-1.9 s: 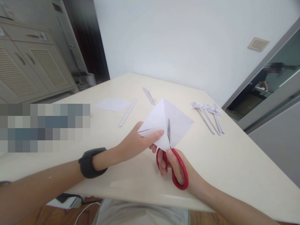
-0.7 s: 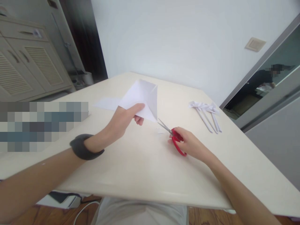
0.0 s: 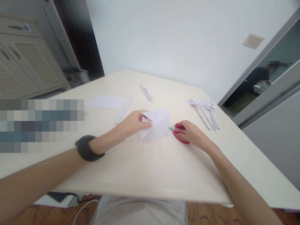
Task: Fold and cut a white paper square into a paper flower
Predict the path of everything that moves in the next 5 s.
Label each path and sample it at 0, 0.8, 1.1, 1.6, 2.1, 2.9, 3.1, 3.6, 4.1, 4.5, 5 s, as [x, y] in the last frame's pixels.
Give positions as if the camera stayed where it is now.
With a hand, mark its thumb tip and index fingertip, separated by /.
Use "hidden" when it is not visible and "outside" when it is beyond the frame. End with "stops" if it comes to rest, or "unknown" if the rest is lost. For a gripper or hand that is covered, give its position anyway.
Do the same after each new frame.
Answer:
creased white paper square: [155, 124] [156, 133] [157, 135] [158, 138] [158, 137] [160, 154] [161, 155] stops
left hand: [152, 125]/[153, 122] [158, 131]/[156, 123] [160, 133]/[159, 126] [162, 135]/[163, 129] [161, 135]/[162, 129] [161, 149]/[168, 141] [162, 149]/[168, 142] [163, 137]/[165, 141] [162, 136]/[163, 141] [165, 136]/[165, 142] [165, 134]/[165, 138]
right hand: [179, 133]/[177, 128] [172, 134]/[166, 128] [167, 142]/[161, 138] [165, 147]/[164, 145] [165, 144]/[164, 144] [167, 136]/[166, 132] [168, 137]/[166, 135] stops

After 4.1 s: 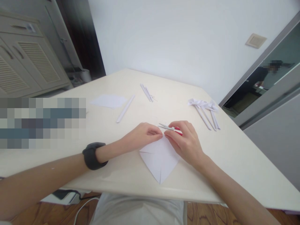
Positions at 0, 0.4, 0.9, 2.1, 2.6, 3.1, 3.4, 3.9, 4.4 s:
right hand: [171, 135]/[166, 136] [170, 136]/[166, 136] [171, 136]/[165, 135] [166, 139]/[168, 140] stops

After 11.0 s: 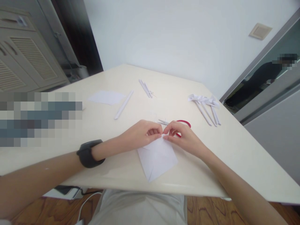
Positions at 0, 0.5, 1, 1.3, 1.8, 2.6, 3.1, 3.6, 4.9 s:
creased white paper square: [157, 155] [156, 157] [157, 158] [157, 159] [156, 161] [156, 156] [157, 157] [157, 153] [158, 156]
right hand: [165, 138]/[165, 136] [164, 138]/[165, 138] [164, 140]/[166, 139] [164, 141]/[167, 141] [164, 142]/[168, 142] [165, 136]/[165, 138] [167, 138]/[168, 141] [167, 135]/[167, 138] [166, 140]/[170, 139]

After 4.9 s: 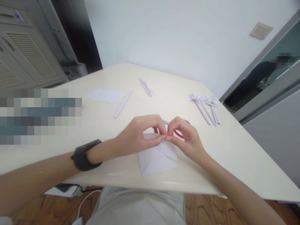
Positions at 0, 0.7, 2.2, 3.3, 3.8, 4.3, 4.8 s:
creased white paper square: [157, 154] [155, 159] [159, 160] [159, 160] [152, 149] [153, 151] [155, 155]
left hand: [164, 135]/[166, 138] [165, 140]/[168, 144] [166, 135]/[165, 137] [165, 131]/[166, 134] [167, 134]/[167, 134] stops
right hand: [166, 138]/[170, 137] [167, 143]/[171, 142] [172, 136]/[168, 138] [170, 134]/[171, 135] [170, 134]/[170, 134] [171, 135]/[171, 136] [171, 137]/[171, 138]

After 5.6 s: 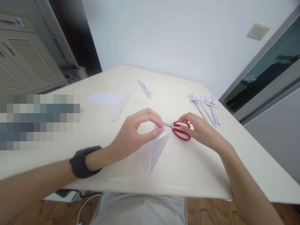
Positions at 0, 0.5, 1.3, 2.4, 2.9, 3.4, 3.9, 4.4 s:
creased white paper square: [151, 151] [151, 149] [151, 147] [153, 148] [153, 149] [155, 151] [161, 156] [164, 154]
red-handled scissors: [178, 128] [175, 125] [173, 132] [176, 130] [172, 126] [172, 130] stops
right hand: [182, 127]/[181, 126] [178, 129]/[182, 128] [169, 135]/[175, 127] [174, 133]/[182, 129] [172, 129]/[176, 126] [173, 129]/[173, 126] [166, 138]/[165, 134] [167, 134]/[165, 134]

